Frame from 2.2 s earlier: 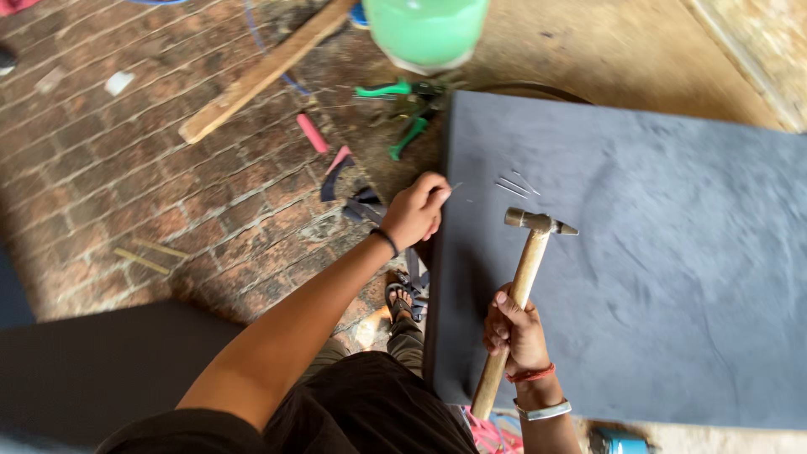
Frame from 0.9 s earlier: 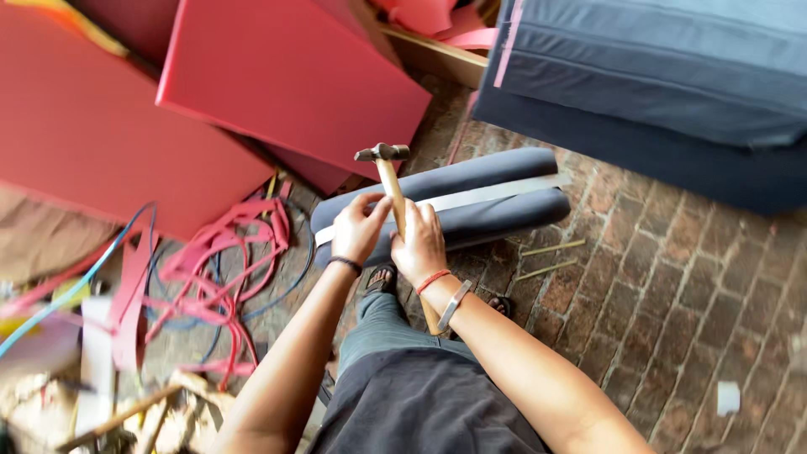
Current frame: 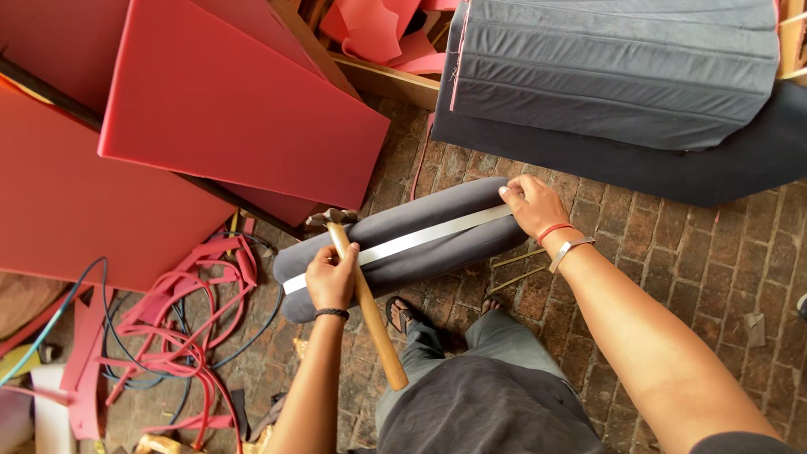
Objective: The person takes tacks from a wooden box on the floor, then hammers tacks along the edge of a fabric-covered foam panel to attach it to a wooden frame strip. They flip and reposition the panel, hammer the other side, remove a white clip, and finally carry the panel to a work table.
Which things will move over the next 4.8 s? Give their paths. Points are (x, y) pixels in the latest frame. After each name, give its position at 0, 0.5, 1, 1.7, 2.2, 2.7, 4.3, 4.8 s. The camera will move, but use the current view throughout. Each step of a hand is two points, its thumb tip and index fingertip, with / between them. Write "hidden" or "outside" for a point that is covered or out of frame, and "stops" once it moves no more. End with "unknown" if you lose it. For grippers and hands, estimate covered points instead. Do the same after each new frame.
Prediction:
wooden-handled hammer: (362, 293) (369, 258) (364, 252) (337, 182) (337, 182) (337, 182) (311, 280) (339, 272)
gray padded upholstered panel: (403, 246) (386, 258) (394, 263) (415, 255) (399, 273) (383, 304) hidden hidden
silver trim strip: (403, 243) (399, 235) (400, 239) (408, 242) (402, 262) (405, 288) hidden hidden
left hand: (354, 245)/(345, 252) (340, 237)/(326, 247) (340, 238)/(325, 253) (324, 271)/(294, 295) (376, 256)/(357, 243) (320, 285)/(315, 285) (325, 311)/(325, 314) (352, 299)/(344, 298)
right hand: (502, 189)/(510, 186) (487, 167)/(489, 170) (489, 168)/(490, 174) (496, 170)/(497, 180) (495, 179)/(493, 187) (458, 204)/(458, 209) unknown

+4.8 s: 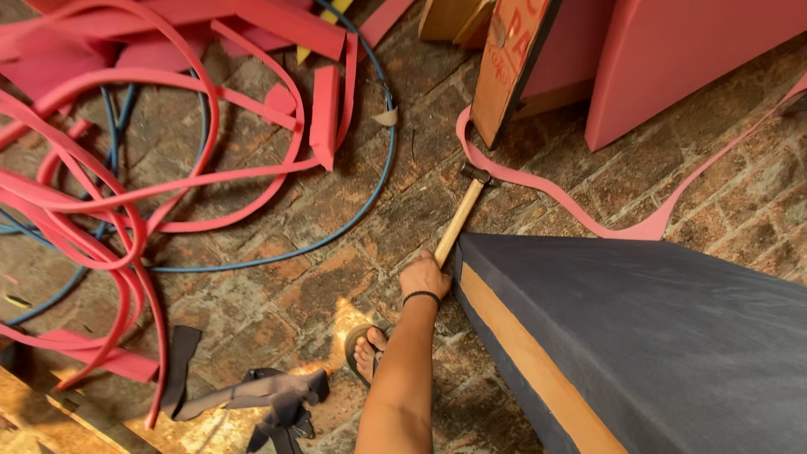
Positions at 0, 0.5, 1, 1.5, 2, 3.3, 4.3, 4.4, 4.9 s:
wooden-handled hammer: (456, 224) (523, 381) hidden outside outside hidden hidden hidden outside
left hand: (443, 274)/(426, 259) outside unknown

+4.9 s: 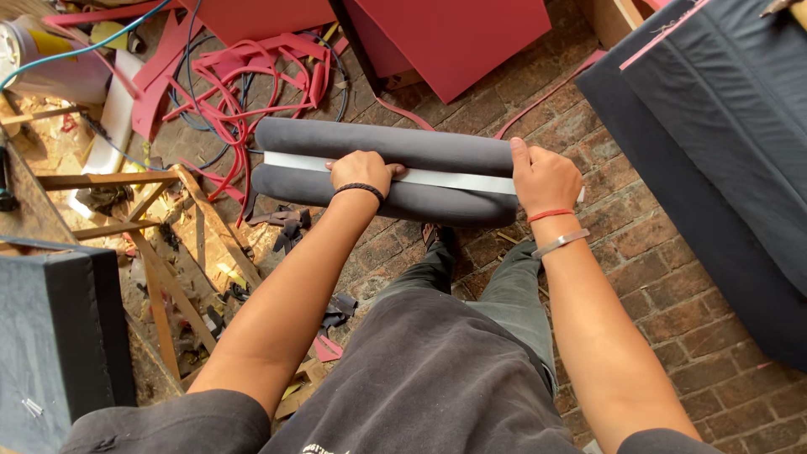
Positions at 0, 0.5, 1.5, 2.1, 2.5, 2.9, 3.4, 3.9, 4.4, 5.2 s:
gray padded upholstered panel: (391, 173) (393, 169) (418, 160) (379, 168) (398, 172) (373, 168) (355, 169) (380, 180) (381, 179) (392, 190)
silver trim strip: (410, 177) (412, 172) (414, 160) (377, 168) (401, 171) (373, 170) (350, 171) (375, 181) (383, 179) (390, 190)
left hand: (405, 168)/(371, 176) (403, 162)/(368, 176) (309, 140)/(283, 152) (514, 186)/(509, 142) (507, 187)/(497, 142) (502, 187)/(501, 144) (498, 178)/(506, 167) (503, 207)/(506, 192) (496, 199)/(498, 192) (491, 203)/(493, 201)
right hand: (515, 139)/(524, 169) (532, 144)/(530, 171) (549, 134)/(547, 154) (518, 142)/(511, 166) (546, 173)/(550, 164) (492, 178)/(501, 170) (487, 181)/(499, 175) (475, 187)/(490, 176) (471, 183)/(490, 180) (602, 185)/(614, 184)

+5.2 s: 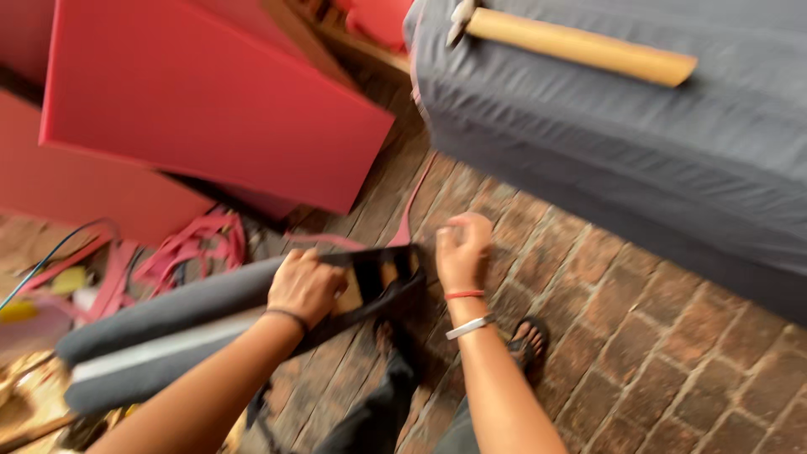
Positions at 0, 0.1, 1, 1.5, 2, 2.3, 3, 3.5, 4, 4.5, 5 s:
wooden-handled hammer: (567, 44) (567, 44) (435, 330) (406, 345) (403, 350) (403, 353) (401, 346) (396, 353) (379, 350) (378, 357) (407, 346)
gray padded upholstered panel: (227, 330) (227, 329) (246, 307) (250, 311) (253, 309) (252, 311) (252, 311) (248, 313) (242, 311) (235, 314) (228, 311)
silver trim strip: (202, 337) (202, 334) (225, 310) (228, 315) (232, 311) (231, 315) (231, 317) (227, 317) (221, 314) (214, 318) (178, 325)
left hand: (336, 299)/(339, 296) (337, 297)/(342, 291) (347, 272)/(352, 276) (341, 276)/(345, 280) (341, 275)/(346, 280) (342, 275)/(345, 283) (337, 281)/(343, 284) (330, 281)/(333, 288) (322, 279)/(324, 287) (317, 288)/(317, 291) (296, 284)/(268, 249)
right hand: (446, 231)/(453, 225) (535, 173)/(544, 155) (416, 363)/(417, 348) (413, 374)/(394, 385) (412, 379)/(394, 392) (411, 377)/(393, 390) (409, 372)/(390, 388) (405, 375)/(393, 398) (386, 370)/(375, 398) (384, 371)/(377, 402) (410, 371)/(387, 393)

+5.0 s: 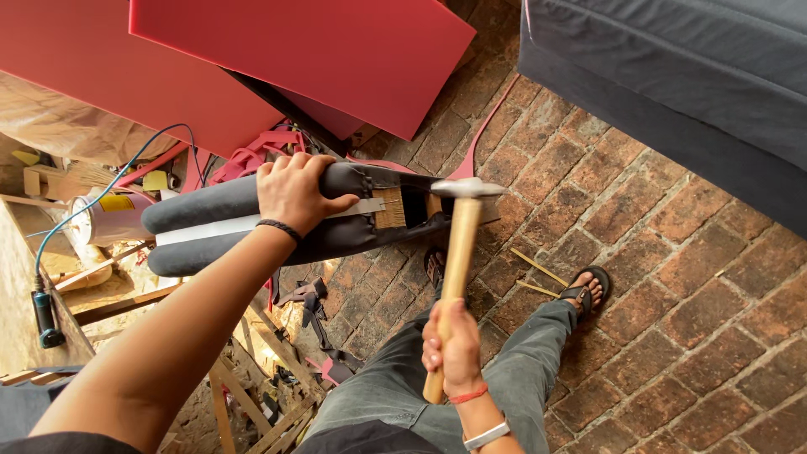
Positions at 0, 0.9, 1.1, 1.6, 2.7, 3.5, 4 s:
wooden-handled hammer: (455, 277) (424, 269) (400, 276) (472, 274) (383, 287) (381, 294) (260, 228)
gray padded upholstered panel: (290, 217) (267, 216) (261, 215) (252, 218) (229, 233) (213, 233) (164, 242)
silver trim strip: (246, 223) (243, 218) (245, 217) (242, 219) (222, 233) (205, 236) (135, 220)
left hand: (354, 200)/(330, 161) (345, 193)/(320, 161) (344, 193)/(319, 163) (344, 194)/(318, 164) (345, 201)/(314, 178) (348, 198)/(325, 183) (259, 292)/(270, 277)
right hand: (458, 299)/(433, 316) (429, 284)/(402, 311) (412, 284)/(394, 317) (467, 297)/(422, 306) (393, 273)/(369, 313) (391, 277)/(374, 320) (277, 270)/(300, 272)

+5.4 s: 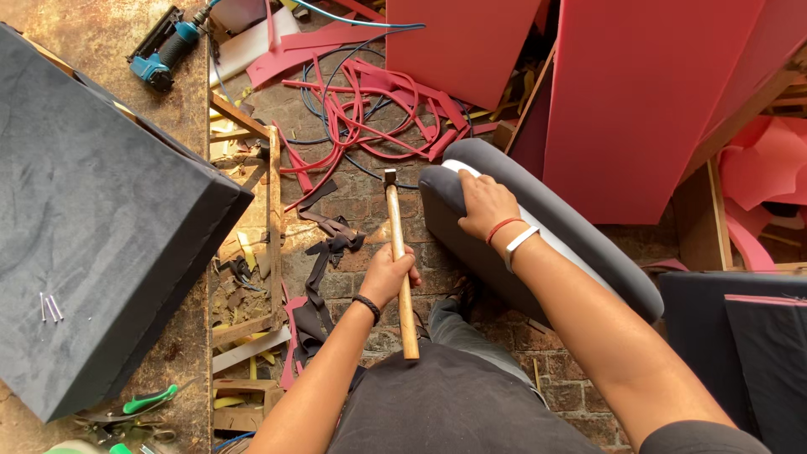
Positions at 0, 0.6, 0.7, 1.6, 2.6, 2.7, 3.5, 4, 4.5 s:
wooden-handled hammer: (400, 259) (435, 213) (456, 207) (481, 225) (443, 197) (418, 185) (190, 390) (148, 411) (132, 417)
gray padded upholstered panel: (536, 240) (547, 254) (538, 265) (548, 275) (571, 194) stops
silver trim strip: (549, 237) (540, 242) (535, 260) (546, 276) (567, 188) (567, 188) hidden hidden hidden
left hand: (411, 255)/(411, 255) (449, 217)/(448, 212) (466, 218)/(467, 213) (486, 238)/(489, 234) (451, 211)/(452, 204) (428, 194)/(425, 189) (196, 377)/(190, 393) (140, 400)/(146, 406) (128, 416)/(116, 417)
right hand: (463, 219)/(464, 176) (524, 279)/(536, 267) (574, 326)/(588, 327) (579, 333)/(595, 365) (485, 226)/(489, 219) (466, 206)/(466, 199) (288, 276)/(289, 266) (94, 268)/(73, 269) (94, 264)/(96, 264)

